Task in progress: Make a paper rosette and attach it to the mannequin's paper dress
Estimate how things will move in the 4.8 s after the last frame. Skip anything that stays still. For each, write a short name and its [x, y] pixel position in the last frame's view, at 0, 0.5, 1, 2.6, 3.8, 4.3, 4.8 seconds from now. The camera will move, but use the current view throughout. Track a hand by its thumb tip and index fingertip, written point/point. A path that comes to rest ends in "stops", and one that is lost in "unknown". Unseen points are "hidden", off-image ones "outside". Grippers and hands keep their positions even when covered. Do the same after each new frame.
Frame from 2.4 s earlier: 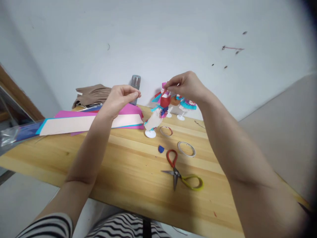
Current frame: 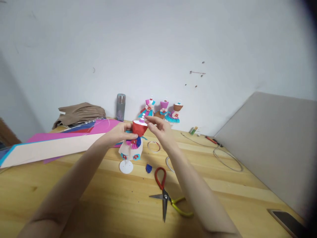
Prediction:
mini mannequin with red bodice, cream skirt and blue rosette: [134, 141] [132, 131] [132, 110] [136, 110] stops
mini mannequin with magenta bodice and brown skirt: [162, 111] [162, 111] [162, 111] [161, 111] [136, 159] [146, 154] [146, 151]
left hand: [140, 137]/[141, 132] [128, 125]/[127, 112] [116, 115]/[116, 112] [127, 125]/[128, 125] [144, 154]/[147, 145] [153, 150]/[154, 143] [149, 149]/[152, 133]
right hand: [146, 124]/[144, 121] [141, 111]/[142, 115] [138, 98]/[138, 99] [168, 99]/[166, 99] [151, 136]/[147, 132] [159, 141]/[160, 144] [155, 142]/[157, 144]

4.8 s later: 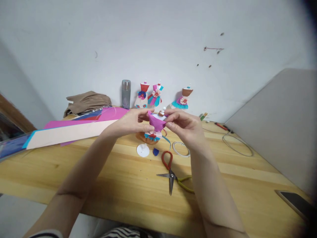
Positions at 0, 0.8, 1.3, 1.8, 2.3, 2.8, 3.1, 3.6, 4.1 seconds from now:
left hand: [158, 130]/[160, 116] [155, 123]/[148, 122] [154, 118]/[149, 120] [154, 118]/[153, 118] [154, 117]/[150, 119] [152, 118]/[151, 119] [154, 119]/[151, 120] [154, 119]/[157, 118] [156, 122]/[152, 120]

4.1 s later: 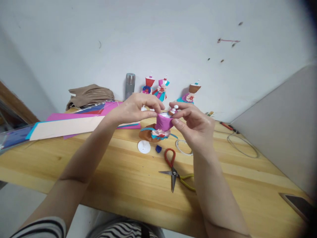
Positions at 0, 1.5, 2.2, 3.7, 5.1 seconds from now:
left hand: [164, 119]/[159, 116] [165, 125]/[167, 123] [166, 121]/[164, 123] [167, 120]/[161, 120] [163, 114]/[165, 110]
right hand: [171, 118]/[173, 122] [170, 122]/[169, 126] [171, 123]/[175, 125] [176, 123]/[180, 124] [179, 115]/[178, 118]

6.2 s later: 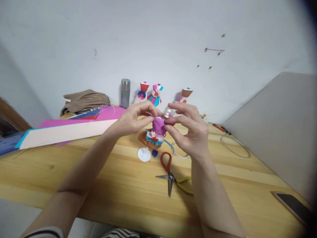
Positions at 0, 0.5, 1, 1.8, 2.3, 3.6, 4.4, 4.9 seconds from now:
mini mannequin with magenta bodice and brown skirt: [156, 133] [157, 133] [157, 131] [147, 138] [146, 137] [144, 137] [145, 132] [151, 124]
left hand: [155, 120]/[155, 121] [158, 123]/[161, 121] [160, 122]/[163, 110] [156, 120]/[158, 120] [155, 121]/[159, 117] [151, 122]/[155, 118] [151, 119]/[150, 116] [159, 112]/[158, 111]
right hand: [166, 125]/[165, 126] [168, 124]/[168, 124] [164, 126]/[163, 115] [159, 133]/[157, 133] [158, 129]/[159, 135] [154, 133]/[151, 132] [153, 129]/[153, 131] [160, 122]/[160, 124]

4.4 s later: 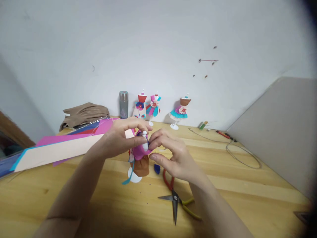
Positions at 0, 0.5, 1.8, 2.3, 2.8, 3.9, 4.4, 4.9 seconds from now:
mini mannequin with magenta bodice and brown skirt: [141, 155] [148, 143] [147, 148] [144, 150] [143, 149] [172, 123] [174, 115] [170, 112]
left hand: [147, 140]/[146, 136] [156, 130]/[155, 129] [154, 139]/[155, 135] [148, 145]/[148, 139] [143, 147]/[141, 142] [120, 102]/[120, 96] [113, 97]/[115, 108] [112, 92]/[113, 114]
right hand: [150, 152]/[150, 154] [157, 141]/[158, 144] [157, 148]/[157, 151] unknown

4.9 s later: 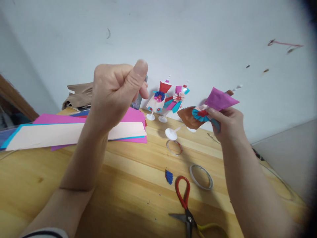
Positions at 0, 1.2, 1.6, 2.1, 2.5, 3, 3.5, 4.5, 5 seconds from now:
mini mannequin with magenta bodice and brown skirt: [207, 111] [200, 195] [220, 206] [195, 208] [199, 224] [210, 233] outside [199, 236] [190, 213]
left hand: [151, 59]/[139, 105] [233, 127]/[172, 152] [185, 133]/[161, 158] unknown
right hand: [204, 108]/[207, 108] [207, 210]/[191, 182] [225, 225]/[209, 188] [194, 221]/[185, 190] [196, 231]/[186, 189] [232, 219]/[224, 180] outside/[227, 192] outside/[232, 197] outside/[240, 197]

